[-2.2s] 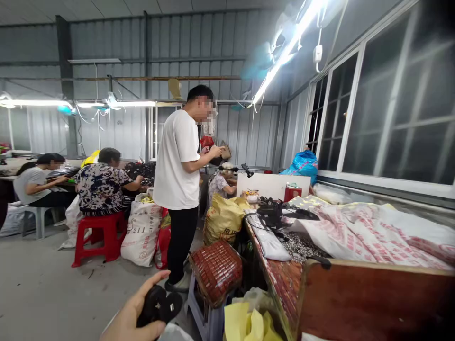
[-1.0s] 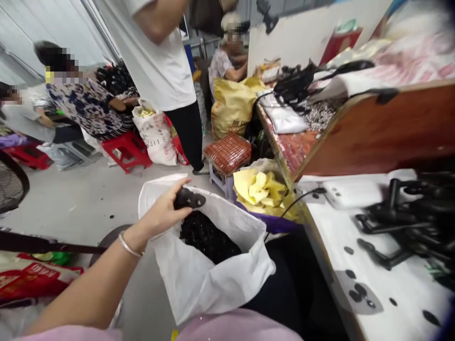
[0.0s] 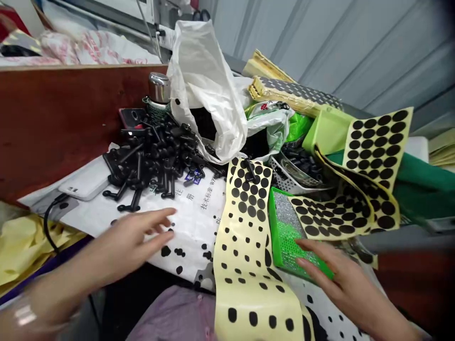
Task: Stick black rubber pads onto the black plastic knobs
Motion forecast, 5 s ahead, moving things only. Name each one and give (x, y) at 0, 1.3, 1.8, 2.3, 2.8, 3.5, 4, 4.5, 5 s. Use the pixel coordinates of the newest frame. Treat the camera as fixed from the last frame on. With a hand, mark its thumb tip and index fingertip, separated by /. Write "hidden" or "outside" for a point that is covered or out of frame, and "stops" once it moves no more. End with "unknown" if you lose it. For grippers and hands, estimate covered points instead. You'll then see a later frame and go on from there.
folded yellow sheet of black pads: (247, 256) (245, 223) (262, 165) (213, 219) (210, 221) (213, 222) (211, 223) (212, 213) (220, 216)
left hand: (183, 233)/(186, 215) (237, 196)/(234, 189) (202, 214)/(204, 210) (200, 253)/(208, 235) (178, 261)/(182, 279) (203, 241)/(209, 243) (195, 240)/(201, 242) (187, 230)/(201, 224) (198, 235)/(207, 230)
right hand: (293, 254)/(288, 239) (262, 197)/(255, 199) (281, 182)/(267, 173) (246, 198)/(242, 190) unknown

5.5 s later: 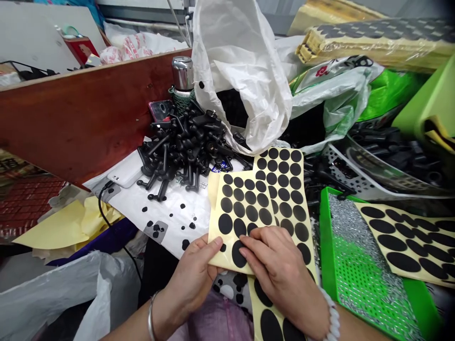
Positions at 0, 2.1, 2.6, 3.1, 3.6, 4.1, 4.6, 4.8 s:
black plastic knob: hidden (172, 195) (212, 218) (219, 227) (218, 226) (220, 222) (223, 223) (223, 224)
round black rubber pad: (239, 254) hidden (246, 218) (233, 219) (228, 217) (227, 214) (227, 217) (226, 221)
left hand: (225, 235)/(232, 227) (178, 190)/(174, 179) (221, 220)/(219, 199) (233, 241)/(232, 203) (229, 231)/(227, 201) (224, 225)/(225, 205) (224, 224)/(225, 207) (223, 227)/(225, 210)

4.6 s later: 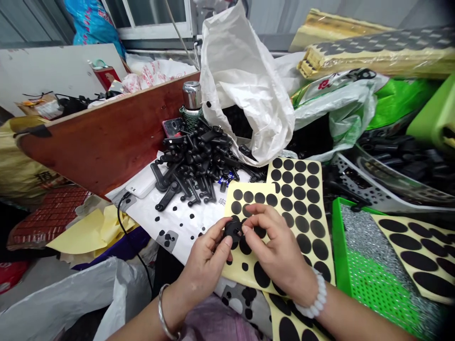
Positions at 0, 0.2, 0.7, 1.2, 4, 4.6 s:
black plastic knob: (231, 234) (231, 235) (172, 266) hidden hidden hidden
round black rubber pad: (234, 228) (233, 231) (179, 249) hidden hidden hidden
black plastic knob: (167, 197) (167, 197) (167, 197) (167, 197) (183, 221) (231, 239)
round black rubber pad: (262, 275) (262, 275) (262, 275) (262, 275) (258, 229) (243, 232)
left hand: (232, 235)/(232, 218) (231, 238)/(232, 221) (170, 241)/(184, 238) (174, 276)/(174, 271) (183, 211)/(184, 197) (236, 241)/(238, 210)
right hand: (246, 225)/(245, 230) (247, 230)/(248, 226) (216, 231)/(214, 244) (270, 254)/(264, 257) (273, 231)/(266, 230) (254, 228)/(254, 238)

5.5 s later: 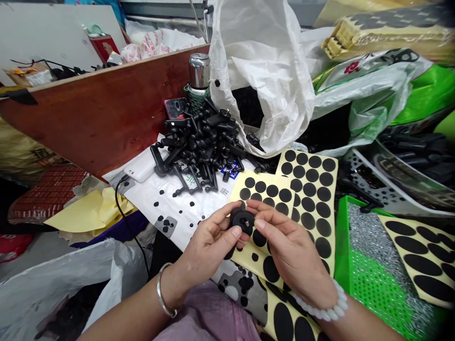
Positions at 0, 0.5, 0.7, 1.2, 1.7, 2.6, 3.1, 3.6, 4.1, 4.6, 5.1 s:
folded yellow sheet of black pads: (262, 227) (262, 227) (262, 227) (262, 227) (262, 227) (262, 227) (271, 220) (274, 223) (279, 223) (277, 222) (274, 221)
black plastic knob: (235, 230) (236, 234) (236, 233) (232, 233) (226, 240) hidden hidden hidden hidden hidden hidden
round black rubber pad: (243, 222) (242, 219) (241, 219) (236, 222) (232, 229) hidden hidden hidden hidden hidden hidden
round black rubber pad: (271, 269) (271, 269) (271, 269) (271, 269) (271, 269) (271, 269) (271, 269) (271, 269) (281, 271) (278, 270) (279, 267)
left hand: (242, 227)/(241, 203) (239, 221)/(239, 205) (237, 223)/(238, 206) (235, 227)/(235, 207) (227, 216)/(235, 214) (163, 279)/(170, 279) (246, 252)/(242, 244) (268, 257)/(273, 278) (261, 258)/(259, 292) (260, 252)/(255, 278) (258, 253)/(256, 271)
right hand: (256, 219)/(256, 227) (256, 216)/(254, 223) (253, 217)/(252, 223) (251, 219)/(253, 225) (242, 220)/(238, 218) (269, 244)/(264, 245) (284, 267)/(277, 257) (291, 258)/(281, 254) (290, 264)/(291, 270) (297, 274)/(295, 281) (295, 261)/(291, 250)

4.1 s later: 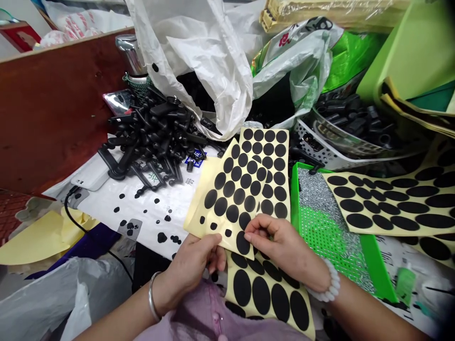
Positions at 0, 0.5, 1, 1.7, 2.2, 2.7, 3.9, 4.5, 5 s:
folded yellow sheet of black pads: (229, 200) (226, 199) (224, 199) (223, 206) (197, 210) stops
black plastic knob: (141, 176) (141, 176) (141, 176) (141, 176) (131, 172) (134, 195) (166, 209) (170, 208) (173, 205)
round black rubber pad: (243, 242) (239, 242) (240, 239) (268, 242) (245, 226) (222, 211) (181, 201) stops
left hand: (221, 236)/(217, 266) (219, 231)/(214, 254) (218, 232)/(216, 248) (222, 236)/(227, 250) (140, 172)/(129, 164) (141, 191)/(144, 176) (172, 218)/(177, 188) (177, 212)/(181, 188) (176, 208)/(182, 191)
right hand: (247, 234)/(248, 239) (251, 241)/(249, 247) (249, 230)/(246, 222) (283, 252)/(281, 247) unknown

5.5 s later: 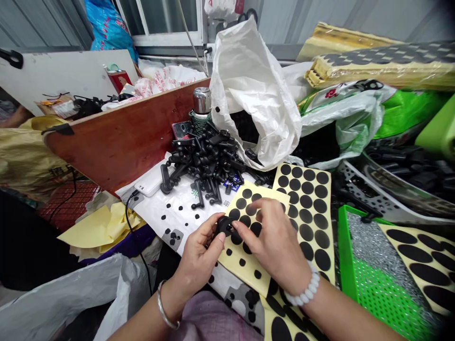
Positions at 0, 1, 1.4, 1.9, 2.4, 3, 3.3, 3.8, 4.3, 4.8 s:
folded yellow sheet of black pads: (255, 235) (255, 235) (258, 226) (257, 221) (252, 222) (256, 220) (265, 223) (242, 221) stops
black plastic knob: hidden hidden hidden hidden hidden hidden hidden (198, 186) (189, 211) (241, 236)
round black rubber pad: (264, 253) (264, 253) (264, 253) (264, 253) (263, 248) (265, 277) (283, 246) (283, 247) (280, 237) (257, 234)
right hand: (239, 221)/(246, 214) (267, 246)/(266, 254) (275, 258)/(270, 246) (275, 243)/(269, 239) (274, 243)/(272, 251) (283, 285)/(277, 293) (299, 256)/(297, 259) (295, 253)/(293, 257) (293, 240)/(287, 237) (271, 230)/(270, 238)

